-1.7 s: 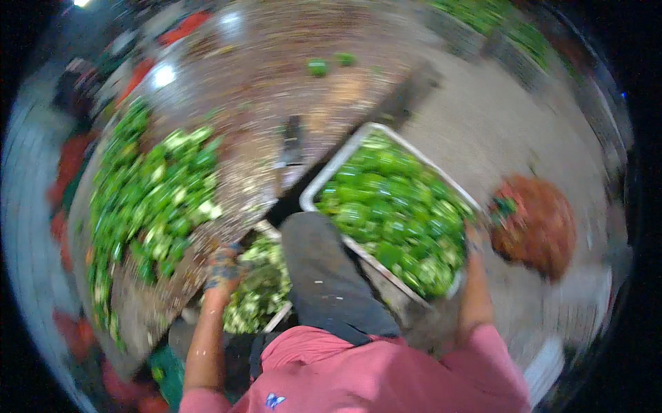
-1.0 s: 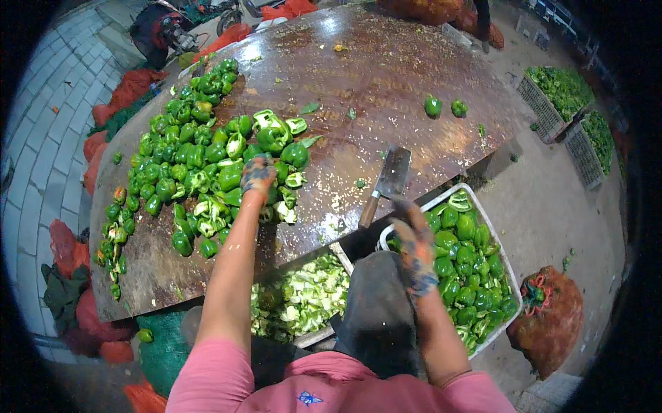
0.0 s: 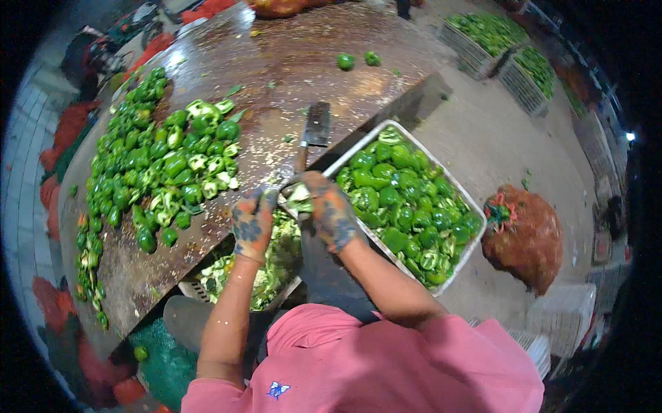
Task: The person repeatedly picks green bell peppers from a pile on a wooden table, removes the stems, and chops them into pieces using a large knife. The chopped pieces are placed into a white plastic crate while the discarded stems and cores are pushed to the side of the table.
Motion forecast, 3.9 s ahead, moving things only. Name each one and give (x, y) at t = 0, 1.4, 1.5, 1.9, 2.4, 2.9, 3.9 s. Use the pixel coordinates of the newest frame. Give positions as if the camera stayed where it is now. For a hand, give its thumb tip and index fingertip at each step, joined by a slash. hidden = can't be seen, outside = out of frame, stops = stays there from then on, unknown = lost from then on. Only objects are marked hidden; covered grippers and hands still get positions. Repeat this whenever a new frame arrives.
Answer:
small cut green pepper piece: (299, 196) (405, 193) stops
green pepper piece: (224, 181) (255, 156) (273, 171) (295, 225) hidden hidden hidden
left hand: (273, 204)/(267, 202) (247, 170)/(242, 167) (270, 184)/(264, 172) (310, 234)/(297, 222) (254, 188)/(257, 191) (222, 171)/(218, 165) (240, 156)/(233, 143)
right hand: (302, 190)/(295, 182) (320, 163)/(320, 149) (290, 166)/(283, 157) (289, 199)/(280, 200) (335, 169)/(336, 169) (316, 155)/(318, 144) (354, 200)/(357, 181)

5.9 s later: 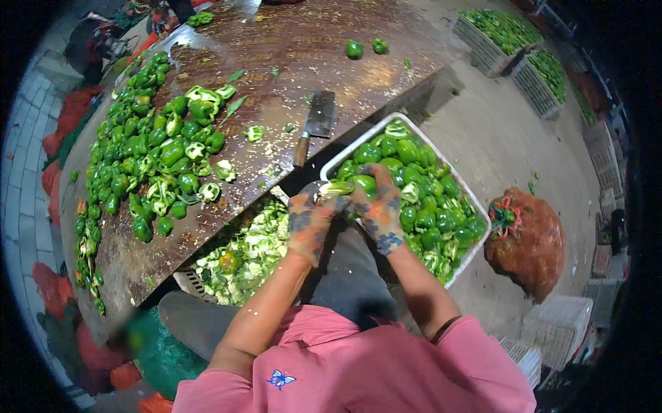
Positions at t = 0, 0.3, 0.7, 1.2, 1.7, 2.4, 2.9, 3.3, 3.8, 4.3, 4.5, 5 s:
round green bell pepper: (360, 186) (436, 160) hidden hidden hidden hidden hidden hidden hidden hidden hidden hidden
small green pepper half: (209, 192) (209, 192) (233, 179) (303, 221) (323, 173) hidden hidden hidden hidden hidden hidden hidden
green pepper piece: hidden hidden hidden hidden (193, 131) (184, 124) (282, 189) (364, 179) hidden hidden hidden hidden
glossy green pepper half: (215, 141) (215, 141) (215, 141) (215, 141) (215, 141) (215, 141) (215, 141) (215, 141) (245, 155) (317, 207) (296, 228) (245, 228)
left hand: (334, 198)/(335, 194) (254, 232)/(243, 218) (240, 189)/(232, 181) (306, 231)/(300, 215) (334, 192)/(331, 175) (207, 133)/(204, 130) (284, 203)/(279, 176) (328, 233)/(334, 209) (244, 165)/(244, 150) (321, 223)/(316, 204) (308, 235)/(299, 222) (233, 241)/(234, 235)
right hand: (347, 191)/(351, 172) (433, 169)/(444, 158) (358, 178)/(352, 161) (298, 212)/(293, 194) (338, 144)/(332, 159) (392, 173)/(395, 171) (287, 199)/(283, 170) (358, 201)/(348, 183) (408, 174)/(419, 157) (317, 207)/(314, 192) (297, 220)/(293, 203) (252, 200)/(244, 206)

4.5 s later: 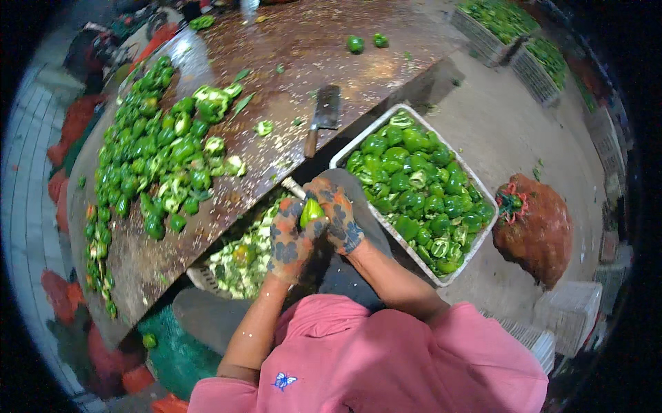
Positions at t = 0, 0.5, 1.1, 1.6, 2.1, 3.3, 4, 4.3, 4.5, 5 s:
glossy green pepper half: (311, 212) (257, 219) (257, 224) hidden hidden hidden hidden hidden hidden hidden
large green pepper half: (210, 107) (210, 107) (210, 107) (210, 107) (210, 107) (255, 135) (359, 185) hidden hidden hidden
large hollow green pepper half: (208, 94) (208, 94) (208, 94) (208, 94) (208, 94) (208, 94) (208, 94) (208, 94) (208, 94) (252, 116)
left hand: (323, 219)/(313, 208) (247, 232)/(247, 227) (268, 234)/(261, 225) (401, 208)/(398, 203) (405, 203)/(408, 188) (240, 168)/(229, 136) (302, 206)/(305, 197) (254, 207)/(247, 192) (224, 120)/(213, 112) (247, 122)/(246, 116)
right hand: (310, 207)/(306, 190) (264, 191)/(257, 198) (264, 222)/(257, 202) (460, 208)/(465, 206) (426, 236)/(436, 220) (267, 122)/(247, 123) (370, 195)/(362, 179) (476, 202)/(481, 192) (476, 202)/(480, 190) (274, 151)/(280, 103)

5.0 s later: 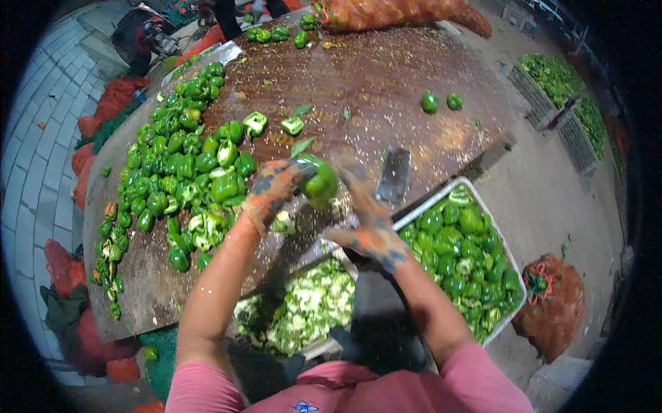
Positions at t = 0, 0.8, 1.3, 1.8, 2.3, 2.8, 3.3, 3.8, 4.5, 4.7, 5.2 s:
large hollow green pepper half: (316, 179) (421, 313) hidden hidden hidden hidden hidden hidden hidden hidden hidden
cut green pepper chunk: (254, 123) (254, 123) (254, 123) (253, 121) (348, 260) (376, 275) (457, 215) hidden hidden hidden hidden
small green pepper wedge: (293, 125) (293, 125) (293, 125) (293, 125) (293, 125) (293, 125) (293, 125) (310, 138) hidden hidden hidden
green pepper half with white core: (265, 192) (265, 192) (265, 192) (265, 192) (265, 192) (265, 192) (265, 192) (265, 192) (265, 192) (253, 187) (340, 297)
left hand: (308, 183)/(307, 172) (397, 318)/(403, 302) (295, 253)/(286, 237) (258, 136)/(253, 129) (348, 279)/(347, 242) (373, 280)/(362, 266) (318, 248)/(304, 233) (316, 149)/(310, 144) (281, 233)/(280, 223) (261, 200)/(260, 189) (339, 306)/(329, 279)
right hand: (338, 233)/(355, 176) (428, 290)/(411, 273) (499, 301)/(508, 296) (466, 241)/(474, 223) (341, 266)/(329, 242) (374, 254)/(368, 249) (422, 235)/(437, 214) (414, 219)/(425, 199) (454, 253)/(461, 238) (415, 229)/(418, 210) (338, 284)/(335, 258)

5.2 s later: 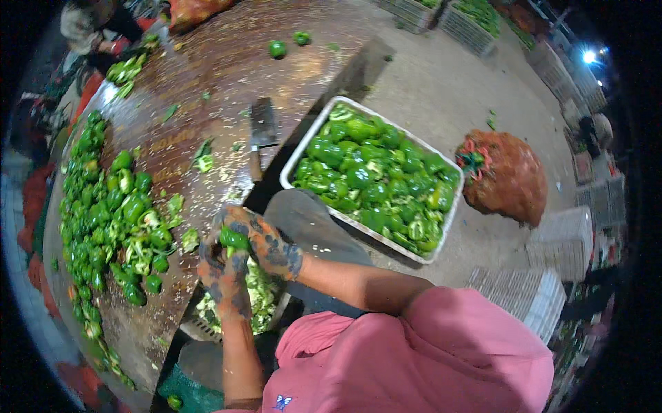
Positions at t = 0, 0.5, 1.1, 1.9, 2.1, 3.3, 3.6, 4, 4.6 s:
green pepper half with white core: (234, 240) (301, 233) (293, 216) (233, 195) (216, 245) hidden hidden hidden hidden
green pepper piece: hidden hidden hidden hidden hidden hidden (229, 233) (254, 214) (316, 173)
left hand: (241, 250)/(223, 231) (302, 243)/(290, 225) (294, 217)/(292, 207) (219, 197)/(225, 187) (218, 245)/(215, 236) (221, 253)/(210, 237) (236, 229)/(226, 222) (256, 229)/(252, 221) (253, 264)/(236, 256)
right hand: (240, 235)/(228, 213) (293, 221)/(286, 202) (290, 200)/(287, 194) (314, 163)/(319, 155) (347, 201)/(350, 197) (222, 248)/(207, 238) (237, 224)/(231, 217) (265, 222)/(245, 216) (317, 169)/(306, 157)

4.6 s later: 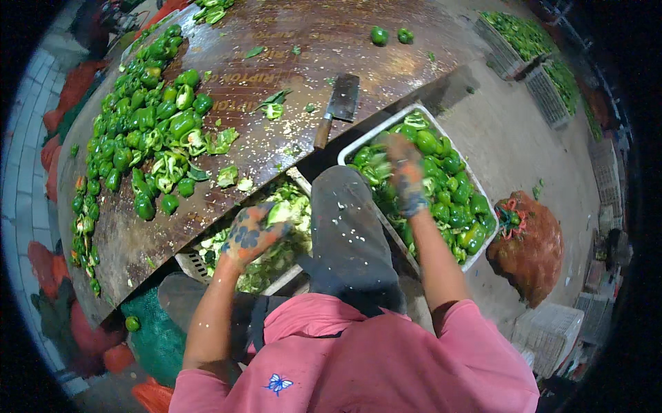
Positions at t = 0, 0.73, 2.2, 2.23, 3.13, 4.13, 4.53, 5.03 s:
bright green pepper half: hidden hidden (355, 161) (383, 161) hidden hidden hidden hidden
cut green pepper chunk: hidden hidden hidden hidden (249, 190) (292, 218) hidden hidden
left hand: (288, 223)/(273, 209) (316, 213)/(315, 199) (303, 206)/(282, 187) (303, 207)/(280, 190) (246, 199)/(234, 184) (287, 222)/(280, 200) (330, 220)/(329, 202) (160, 198)/(151, 193)
right hand: (385, 162)/(381, 146) (343, 210)/(335, 194) (353, 176)/(357, 153) (368, 176)/(381, 150) (255, 184)/(249, 178) (303, 200)/(285, 182) (439, 217)/(449, 208) (459, 209)/(471, 199)

